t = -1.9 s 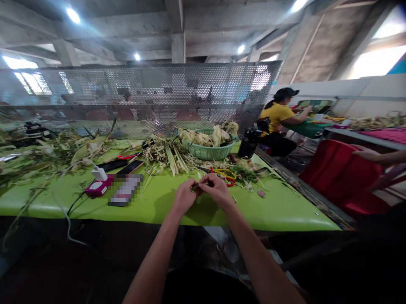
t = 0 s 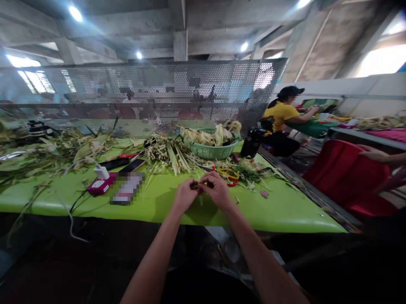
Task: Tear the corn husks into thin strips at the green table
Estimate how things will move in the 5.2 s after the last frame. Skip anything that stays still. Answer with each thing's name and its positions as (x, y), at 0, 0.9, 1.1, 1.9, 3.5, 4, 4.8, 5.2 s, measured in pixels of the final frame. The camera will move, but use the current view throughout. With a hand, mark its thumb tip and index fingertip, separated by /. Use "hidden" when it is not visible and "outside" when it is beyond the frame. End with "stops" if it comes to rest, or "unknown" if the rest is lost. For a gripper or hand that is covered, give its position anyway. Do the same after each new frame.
pale corn husk piece: (198, 186) (197, 181) (193, 179) (188, 180) (196, 177) (200, 180) (201, 180) (205, 180)
left hand: (201, 189)/(198, 188) (198, 181)/(198, 185) (195, 177)/(193, 177) (190, 176)/(186, 171) (196, 178)/(195, 180) (200, 180)/(202, 183) (206, 188)/(209, 186) (206, 187)/(210, 189)
right hand: (200, 183)/(201, 184) (203, 178)/(204, 181) (205, 178)/(204, 175) (191, 186)/(191, 184) (208, 175)/(209, 181) unknown

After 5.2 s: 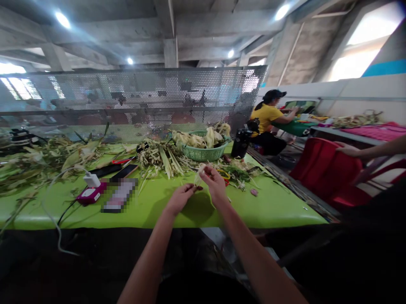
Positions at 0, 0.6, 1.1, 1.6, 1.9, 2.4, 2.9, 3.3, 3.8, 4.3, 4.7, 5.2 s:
pale corn husk piece: (197, 182) (195, 186) (189, 182) (185, 182) (185, 183) (185, 182) (188, 180) (191, 183) (191, 182) (186, 182) (189, 183) (190, 184)
left hand: (198, 188)/(202, 190) (194, 185)/(195, 187) (189, 181)/(189, 186) (186, 180)/(184, 179) (186, 180)/(183, 179) (185, 180)/(182, 180) (188, 182)/(187, 181) (194, 184)/(192, 185) (193, 184)/(191, 186) (186, 180)/(185, 184) (189, 183)/(188, 186) (192, 184)/(189, 187)

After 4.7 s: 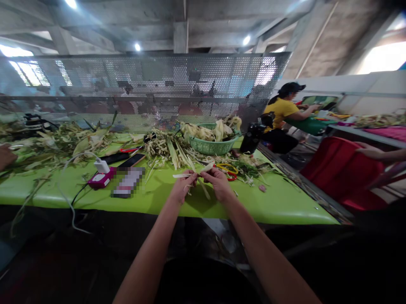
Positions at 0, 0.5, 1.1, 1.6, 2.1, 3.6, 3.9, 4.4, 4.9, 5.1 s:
pale corn husk piece: (197, 175) (198, 175) (195, 175) (182, 174) (193, 177) (197, 174) (200, 174) (193, 174) stops
left hand: (198, 174)/(196, 178) (201, 176)/(197, 179) (199, 175)/(197, 178) (186, 168)/(185, 172) unknown
right hand: (202, 173)/(202, 173) (201, 173)/(201, 170) (202, 171)/(203, 169) (195, 181)/(195, 178) (196, 182)/(194, 181) (200, 174)/(201, 176) (202, 172)/(205, 174) (198, 175)/(197, 180) (199, 175)/(198, 175) (200, 176)/(197, 175)

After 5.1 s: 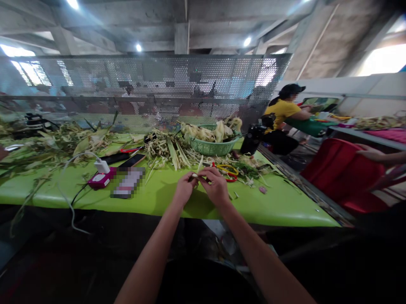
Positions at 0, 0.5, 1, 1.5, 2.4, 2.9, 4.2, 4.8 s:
right hand: (200, 176)/(197, 176) (202, 174)/(202, 174) (206, 171)/(204, 171) (201, 175)/(200, 174) (200, 177)/(201, 178) (200, 178)/(201, 179) (202, 177)/(202, 177) (201, 177)/(198, 174)

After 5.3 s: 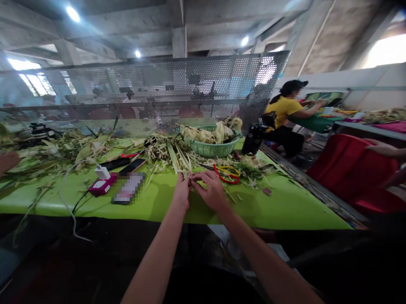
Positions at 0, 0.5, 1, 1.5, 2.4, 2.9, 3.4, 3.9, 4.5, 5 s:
pale corn husk piece: (188, 177) (191, 179) (192, 179) (193, 178) (198, 180) (203, 180) (206, 185) (202, 181) stops
left hand: (193, 173)/(188, 171) (194, 174)/(191, 175) (191, 173)/(188, 174) (194, 174)/(190, 176) (202, 179)/(202, 180) (206, 182)/(206, 184) (214, 191)/(212, 195) (205, 180)/(206, 183) (202, 181)/(201, 178) (205, 182)/(203, 180)
right hand: (194, 183)/(191, 181) (195, 184)/(194, 184) (198, 182)/(198, 183) (201, 180)/(200, 178) (205, 176)/(206, 179) (211, 174)/(214, 169) (207, 176)/(208, 178) (207, 175)/(207, 179) (205, 177)/(206, 182) (211, 174)/(212, 177)

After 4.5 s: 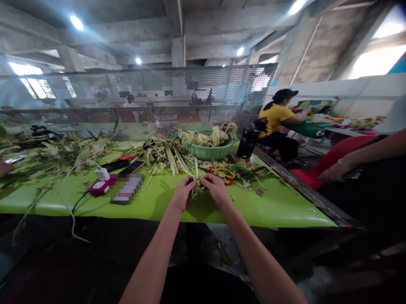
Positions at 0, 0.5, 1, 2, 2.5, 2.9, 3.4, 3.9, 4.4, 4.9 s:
pale corn husk piece: (197, 181) (199, 180) (196, 181) (192, 181) (197, 182) (196, 183) (202, 183) (198, 183) (205, 184) (199, 183)
left hand: (198, 181)/(198, 179) (201, 183)/(199, 181) (197, 181)/(195, 177) (194, 178)/(192, 181) (195, 179)/(194, 183) (195, 180)/(196, 182) (203, 184)/(204, 185) (203, 186)/(205, 187) (205, 186)/(206, 188) (199, 182)/(198, 182)

